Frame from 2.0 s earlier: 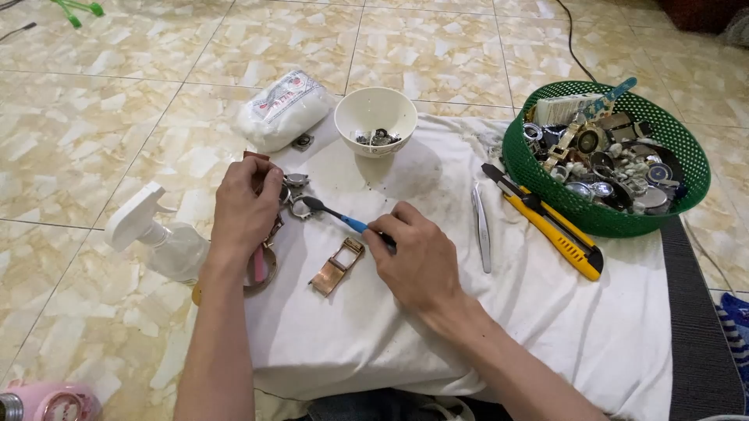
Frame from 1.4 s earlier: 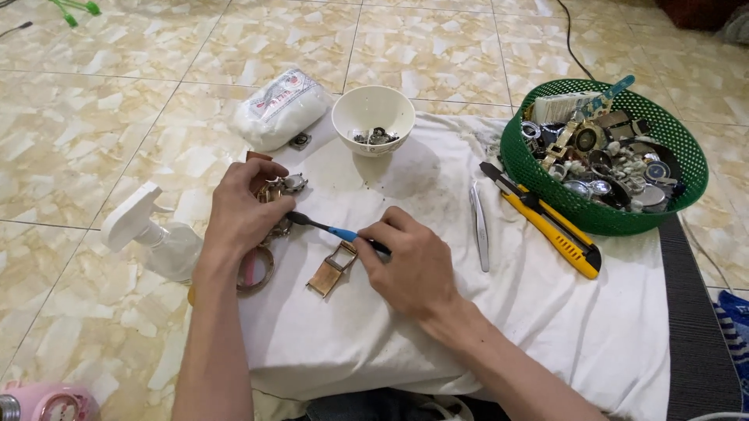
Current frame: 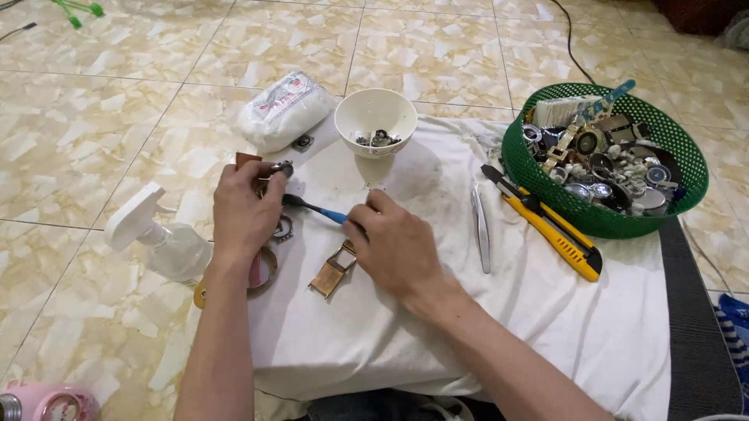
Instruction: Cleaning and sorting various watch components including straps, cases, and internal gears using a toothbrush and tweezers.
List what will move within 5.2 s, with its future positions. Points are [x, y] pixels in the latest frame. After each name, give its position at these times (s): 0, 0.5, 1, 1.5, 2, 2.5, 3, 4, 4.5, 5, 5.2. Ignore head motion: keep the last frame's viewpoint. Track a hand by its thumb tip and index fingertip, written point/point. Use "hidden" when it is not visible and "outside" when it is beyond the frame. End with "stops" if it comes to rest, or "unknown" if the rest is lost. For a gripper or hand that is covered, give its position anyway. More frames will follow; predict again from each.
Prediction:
blue and black toothbrush: [335, 216] [333, 211] [349, 193] [363, 177] [408, 185] [435, 202] [464, 197] [471, 203] stops
metal tweezers: [481, 228] [481, 228] [481, 228] [481, 228] hidden hidden hidden [483, 201] [469, 211] [453, 222] [458, 200]
bunch of watch straps and cases: [262, 219] [264, 218] [262, 218] [262, 217] [287, 201] [285, 203] [288, 207] [282, 206] stops
left hand: [281, 178]/[276, 171] [281, 175]/[275, 170] [286, 179]/[279, 174] [284, 177]/[280, 170] [329, 177]/[324, 162] [334, 181]/[330, 159] [326, 174]/[317, 158] [347, 178]/[343, 167] stops
right hand: [350, 223]/[354, 223] [339, 216]/[342, 218] [357, 198]/[362, 201] [370, 184]/[374, 186] [413, 192]/[413, 194] [440, 208]/[441, 211] [472, 199]/[471, 193] [483, 220]/[495, 231] [457, 194]/[451, 191] [439, 224]/[437, 217] [453, 206]/[455, 202]

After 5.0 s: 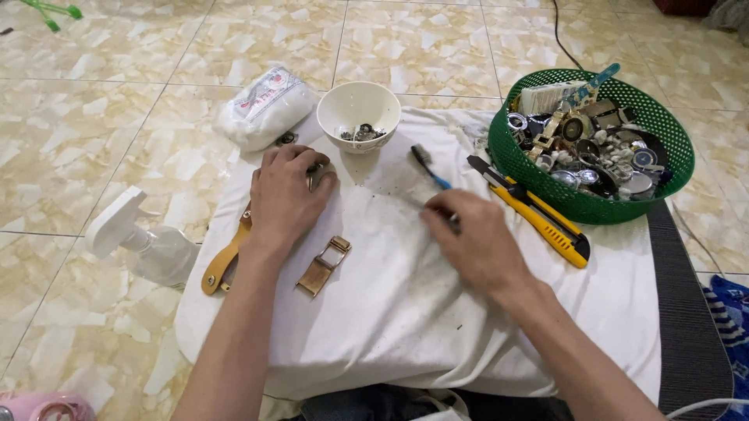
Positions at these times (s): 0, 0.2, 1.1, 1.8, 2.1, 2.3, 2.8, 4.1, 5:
metal tweezers: [438, 214] [442, 192] [419, 210] [409, 160] [427, 174] [435, 207] [426, 206] [398, 201] [387, 200]
right hand: [424, 217]/[422, 210] [438, 198]/[440, 195] [414, 206]/[418, 210] [405, 155]/[407, 161] [420, 172]/[424, 176] [428, 204]/[435, 209] [420, 204]/[426, 207] [389, 199]/[395, 201] [381, 196]/[386, 200]

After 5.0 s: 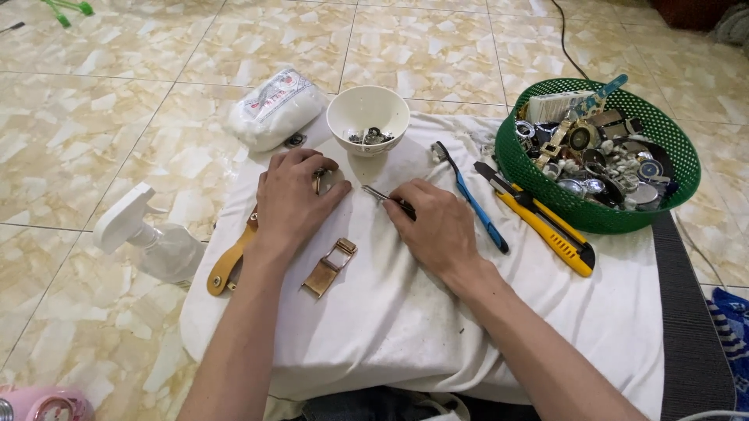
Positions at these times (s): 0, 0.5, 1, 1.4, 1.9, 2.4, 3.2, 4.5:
metal tweezers: [394, 202] [415, 189] [394, 201] [396, 205] [395, 205] [395, 205] [417, 189] [413, 215]
right hand: [389, 199]/[394, 203] [399, 180]/[404, 181] [386, 200]/[391, 200] [390, 203]/[395, 203] [390, 201]/[392, 201] [390, 200]/[390, 202] [403, 191]/[408, 188] [406, 212]/[410, 215]

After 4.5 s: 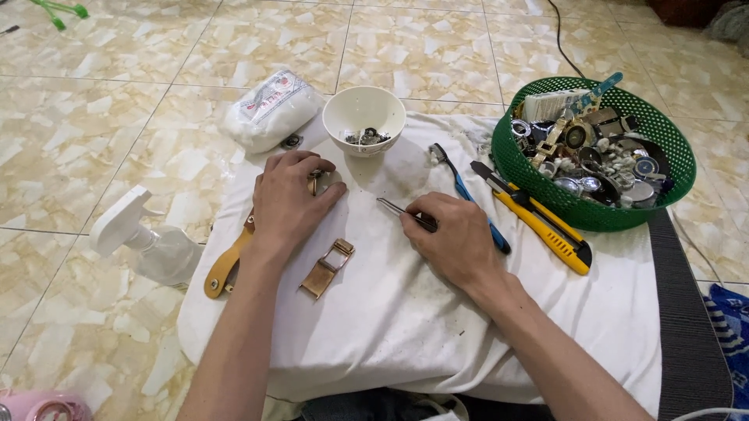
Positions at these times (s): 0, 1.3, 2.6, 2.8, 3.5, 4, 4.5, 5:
metal tweezers: [410, 215] [397, 204] [407, 150] [408, 165] [399, 205] [392, 205] [391, 184] [287, 139]
bunch of watch straps and cases: [269, 208] [270, 208] [269, 209] [270, 209] [286, 215] [286, 216] [277, 224] [277, 224]
rose-gold metal watch clasp: [326, 269] [326, 269] [326, 269] [326, 269] [326, 269] [311, 263] [304, 264] [304, 264]
left hand: [340, 187]/[333, 171] [341, 188]/[334, 172] [341, 186]/[332, 171] [341, 187]/[333, 172] [326, 163]/[318, 145] [329, 247]/[312, 168] [369, 161]/[350, 178] [295, 136]/[291, 161]
right hand: [403, 212]/[407, 215] [389, 202]/[392, 205] [404, 147]/[401, 155] [404, 167]/[409, 166] [400, 208]/[392, 199] [398, 209]/[389, 199] [406, 203]/[398, 196] [467, 199]/[480, 186]

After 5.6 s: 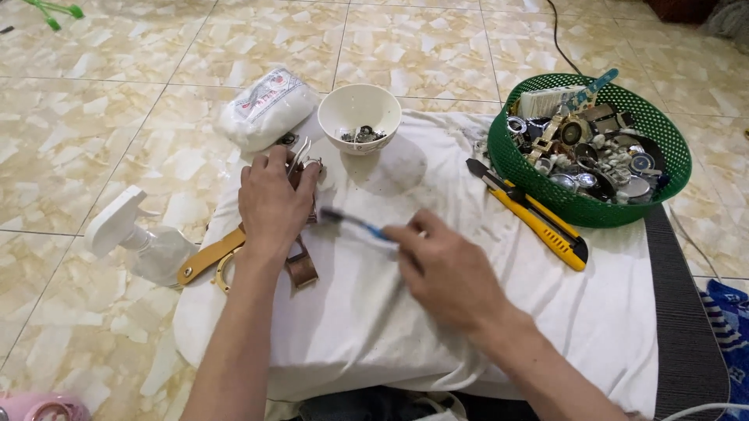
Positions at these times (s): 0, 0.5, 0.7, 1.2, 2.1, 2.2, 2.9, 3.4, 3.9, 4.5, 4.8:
blue and black toothbrush: [378, 233] [414, 209] [423, 198] [385, 200] [372, 199] [373, 199] [388, 223] [383, 225] [393, 226] stops
metal tweezers: [295, 164] [294, 161] [293, 158] [291, 161] [292, 161] [292, 160] [290, 160] [295, 173] [345, 171] [401, 176] [393, 171]
bunch of watch straps and cases: [273, 222] [274, 221] [272, 219] [270, 222] [272, 221] [271, 220] [270, 221] [268, 222] [256, 229] [276, 221] [277, 214]
left hand: [318, 166]/[293, 163] [323, 174]/[294, 163] [324, 183]/[293, 167] [322, 185]/[294, 173] [321, 186]/[294, 173] [321, 185]/[293, 171] [312, 176]/[292, 173] [316, 162]/[307, 175] [337, 141]/[341, 166] [304, 199]/[274, 183] [304, 172]/[273, 167]
right hand: [399, 253]/[384, 234] [436, 223]/[416, 212] [447, 222]/[431, 205] [409, 212]/[388, 199] [391, 213]/[372, 202] [393, 213]/[377, 201] [404, 227]/[405, 216] [372, 225]/[368, 215] [355, 196]/[352, 190] [413, 184]/[410, 179] [399, 176]/[398, 173]

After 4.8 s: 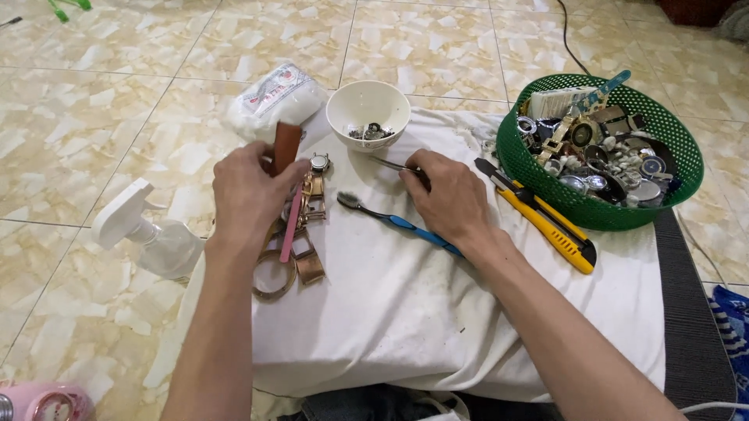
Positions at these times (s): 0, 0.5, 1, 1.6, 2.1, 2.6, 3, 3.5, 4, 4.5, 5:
blue and black toothbrush: [400, 223] [400, 223] [400, 223] [400, 223] [400, 223] [400, 223] [399, 218] [469, 174] [430, 186] [459, 173] [507, 199]
metal tweezers: [401, 168] [399, 169] [399, 170] [398, 170] [440, 166] [391, 164] [292, 172] [303, 173] [309, 171] [340, 180] [346, 191]
left hand: [313, 168]/[281, 162] [304, 158]/[293, 160] [303, 158]/[293, 161] [304, 160]/[294, 162] [306, 159]/[294, 161] [388, 155]/[385, 168] [287, 151]/[308, 144] [297, 153]/[309, 149] [302, 152]/[315, 147] [336, 147]/[351, 159] [363, 169]/[357, 183]
right hand: [408, 174]/[407, 170] [406, 173]/[405, 172] [405, 174]/[404, 174] [405, 175]/[405, 175] [423, 156]/[420, 158] [385, 167]/[392, 162] [402, 224]/[414, 220] [476, 181]/[482, 190] [432, 195]/[435, 193] [470, 186]/[471, 182] [515, 213]/[517, 209]

